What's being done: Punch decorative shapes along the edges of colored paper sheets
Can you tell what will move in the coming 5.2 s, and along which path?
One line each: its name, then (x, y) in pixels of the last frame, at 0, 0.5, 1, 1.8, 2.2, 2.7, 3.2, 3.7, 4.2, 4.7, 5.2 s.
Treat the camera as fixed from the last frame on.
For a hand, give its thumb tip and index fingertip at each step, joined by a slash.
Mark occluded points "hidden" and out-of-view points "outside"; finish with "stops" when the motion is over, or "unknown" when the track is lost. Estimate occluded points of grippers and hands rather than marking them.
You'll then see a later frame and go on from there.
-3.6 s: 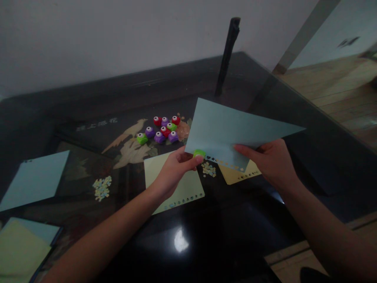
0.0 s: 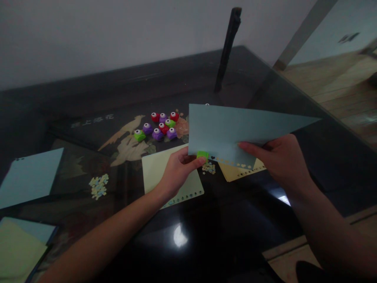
light blue paper sheet: hidden hidden hidden (247, 120) (247, 120) (246, 120) (253, 111) (268, 108) (262, 116) (262, 117) (247, 137)
green craft punch: (203, 156) (203, 158) (205, 158) (206, 164) (205, 166) (205, 165) (202, 158) (195, 147) (201, 124) (207, 120) hidden
left hand: (207, 159)/(205, 154) (208, 161)/(206, 155) (210, 162)/(207, 156) (211, 173)/(208, 156) (206, 174)/(210, 155) (202, 171)/(211, 157) (203, 167)/(208, 152) (199, 151)/(202, 143) (203, 126)/(207, 120) (209, 124)/(210, 119) (216, 119)/(217, 114)

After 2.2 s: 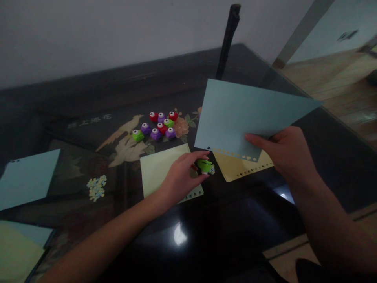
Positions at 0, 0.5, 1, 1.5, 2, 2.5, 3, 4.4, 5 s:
light blue paper sheet: (247, 119) (247, 118) (261, 107) (280, 103) (283, 110) (281, 110) (257, 134) (242, 151) (242, 152)
green craft punch: (204, 166) (204, 165) (202, 159) (194, 147) (201, 123) (207, 119) hidden (208, 120) (208, 120)
left hand: (206, 174)/(210, 154) (202, 171)/(211, 157) (203, 167)/(207, 152) (198, 151)/(201, 142) (202, 125)/(206, 119) (208, 124)/(209, 118) (215, 118)/(216, 113) (211, 138)/(214, 135) (209, 139)/(213, 135)
right hand: (245, 138)/(251, 142) (246, 136)/(253, 141) (261, 121)/(263, 116) (278, 113)/(278, 110) (278, 115)/(273, 115) (277, 116)/(273, 114) (259, 131)/(256, 126) (250, 146)/(247, 130) (250, 146)/(248, 131)

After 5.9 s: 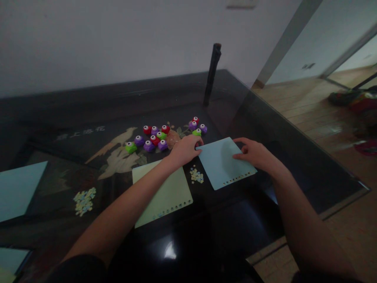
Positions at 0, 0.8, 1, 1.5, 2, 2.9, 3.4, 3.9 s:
light blue paper sheet: (225, 162) (226, 167) (209, 175) stops
light green paper sheet: (163, 193) (163, 193) (163, 193) (163, 193) (163, 193) (159, 189) (155, 186) (147, 168)
left hand: (199, 150)/(202, 147) (201, 149)/(203, 148) (174, 153)/(176, 155) (149, 178)/(146, 165) (149, 181)/(146, 166) (148, 180)/(147, 165) (136, 168)/(135, 170) (132, 159)/(135, 151)
right hand: (235, 156)/(232, 144) (234, 150)/(232, 143) (229, 150)/(226, 144) (177, 167)/(172, 157) (177, 172)/(171, 159) (174, 161)/(170, 158) (175, 151)/(176, 146) (174, 148)/(174, 144)

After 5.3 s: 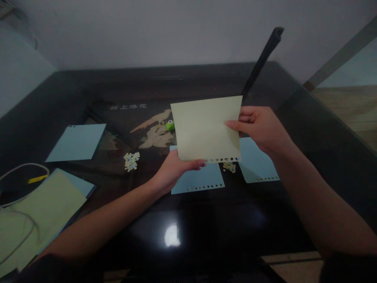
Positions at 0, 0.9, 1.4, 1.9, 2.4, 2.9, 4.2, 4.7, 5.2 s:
light green paper sheet: (208, 130) (211, 127) (210, 132) (185, 104) (174, 105) (164, 111) (174, 118) (178, 119) (178, 119)
red craft punch: (203, 115) (203, 115) (203, 115) (203, 115) (203, 115) (203, 115) hidden (219, 142) (220, 142)
left hand: (206, 163)/(202, 153) (195, 148)/(198, 148) (196, 162)/(196, 167) (185, 142)/(185, 151) (180, 134)/(182, 141) (182, 137)/(181, 148) (189, 144)/(190, 149) (190, 146)/(189, 158) (190, 148)/(190, 160)
right hand: (224, 124)/(221, 118) (228, 122)/(225, 114) (226, 124)/(225, 121) (233, 111)/(230, 117) (221, 128)/(221, 129) (214, 134)/(214, 136) (208, 122)/(203, 119) (219, 132)/(215, 131) (223, 144)/(213, 143)

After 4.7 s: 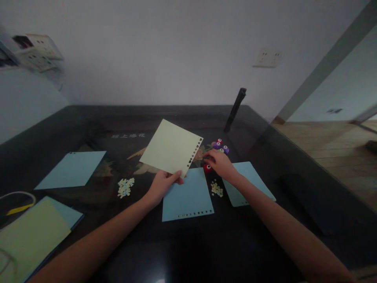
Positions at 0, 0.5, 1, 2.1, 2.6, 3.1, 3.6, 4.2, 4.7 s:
light green paper sheet: (172, 148) (172, 148) (192, 144) (202, 147) (201, 146) (201, 146) (201, 146) (205, 150) (203, 152)
red craft punch: (207, 167) (208, 168) (225, 170) (223, 172) stops
left hand: (182, 172)/(181, 183) (182, 173)/(181, 184) (202, 171)/(202, 180) (211, 177)/(209, 185) (211, 177)/(209, 184) (211, 177)/(210, 185) (211, 177)/(210, 185) (213, 181)/(213, 189) (213, 181)/(213, 190)
right hand: (207, 158)/(204, 158) (211, 170)/(202, 169) (220, 179)/(218, 167) (221, 181)/(219, 173) stops

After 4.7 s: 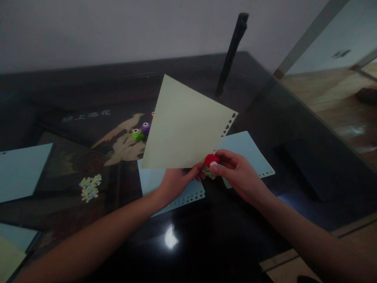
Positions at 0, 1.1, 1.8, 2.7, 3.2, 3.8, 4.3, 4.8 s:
light green paper sheet: (186, 127) (189, 128) (190, 129) (191, 129) (192, 130) (195, 131) (192, 130) (184, 129)

